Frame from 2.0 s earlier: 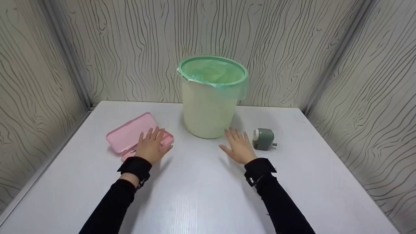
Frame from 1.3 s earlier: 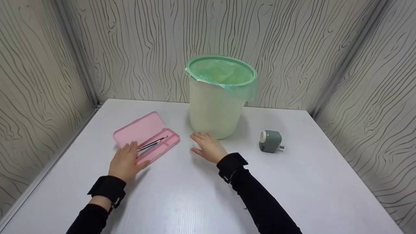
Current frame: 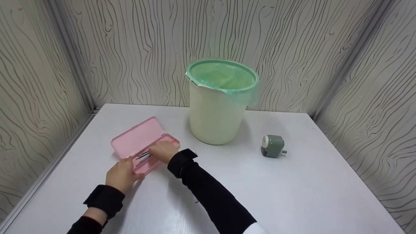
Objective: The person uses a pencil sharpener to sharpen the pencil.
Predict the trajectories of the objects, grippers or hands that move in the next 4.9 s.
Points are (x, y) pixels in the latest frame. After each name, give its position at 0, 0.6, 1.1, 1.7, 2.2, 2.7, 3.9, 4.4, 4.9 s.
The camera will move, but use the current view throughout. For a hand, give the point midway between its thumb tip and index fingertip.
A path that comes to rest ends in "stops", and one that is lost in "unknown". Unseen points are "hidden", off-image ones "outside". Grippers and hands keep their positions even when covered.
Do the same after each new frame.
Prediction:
teal pencil: hidden hidden hidden hidden hidden (150, 156) (188, 153) (208, 152) (215, 151)
left hand: (144, 176) (143, 177) (142, 178) (142, 178) (142, 178) (143, 178) (145, 179) (161, 168) (187, 159)
right hand: (162, 160) (159, 158) (155, 157) (154, 158) (155, 157) (161, 155) (197, 158) (216, 159) (221, 160)

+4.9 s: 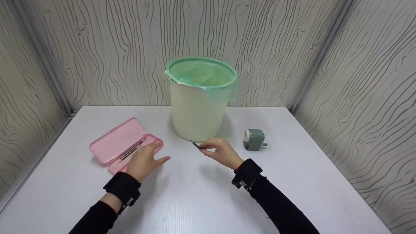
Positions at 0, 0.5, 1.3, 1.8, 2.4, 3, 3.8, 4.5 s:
teal pencil: (198, 147) (198, 150) (195, 153) (194, 151) (195, 156) (194, 153) (200, 154) (198, 155)
left hand: (171, 157) (193, 154) (201, 155) (200, 158) (200, 164) (198, 162) (197, 162) (193, 163)
right hand: (204, 156) (204, 159) (201, 161) (206, 160) (201, 162) (210, 157) (218, 159) (246, 145)

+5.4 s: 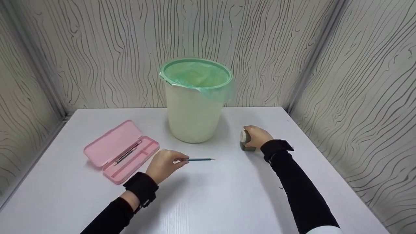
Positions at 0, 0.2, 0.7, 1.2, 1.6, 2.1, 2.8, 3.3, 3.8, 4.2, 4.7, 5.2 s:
teal pencil: (198, 159) (197, 159) (197, 159) (196, 159) (197, 162) (198, 165) (198, 168) (199, 169) (200, 169) (201, 168) stops
green hand-crank pencil sharpener: (250, 140) (249, 140) (250, 141) (242, 152) (232, 163) (224, 168) (219, 171) stops
left hand: (193, 166) (192, 166) (192, 165) (192, 166) (194, 169) (194, 172) (195, 175) (195, 176) (197, 176) (198, 176) (203, 176) (203, 176)
right hand: (250, 142) (252, 143) (252, 146) (245, 158) (236, 169) (227, 174) (222, 177) stops

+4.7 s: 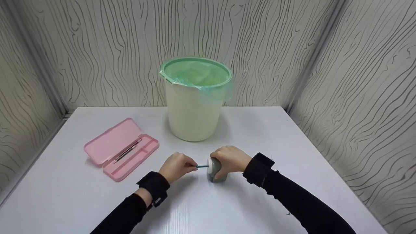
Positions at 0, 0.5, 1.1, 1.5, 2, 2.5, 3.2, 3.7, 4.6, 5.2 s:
left hand: (202, 174) (203, 174) (209, 171) (219, 170) stops
right hand: (221, 176) (220, 176) (220, 174) (220, 173) (227, 172) (237, 165) (236, 164) (235, 164) (234, 167) (236, 179)

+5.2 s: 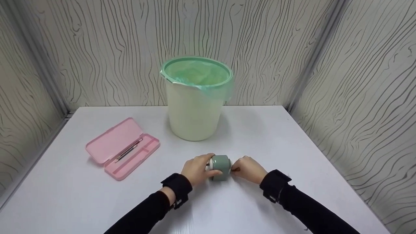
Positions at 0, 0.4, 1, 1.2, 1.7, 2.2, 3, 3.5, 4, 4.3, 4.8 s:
right hand: (237, 178) (237, 181) (241, 181) (242, 180) (244, 176) (243, 171) (241, 165) (241, 163) (238, 161) (237, 161) (234, 161)

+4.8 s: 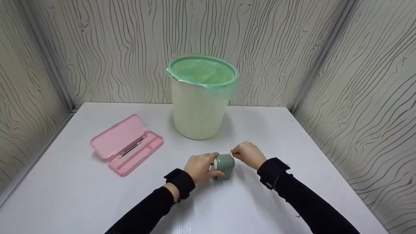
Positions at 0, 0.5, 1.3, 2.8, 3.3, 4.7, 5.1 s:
right hand: (237, 161) (239, 172) (240, 179) (242, 181) (243, 175) (240, 168) (239, 164)

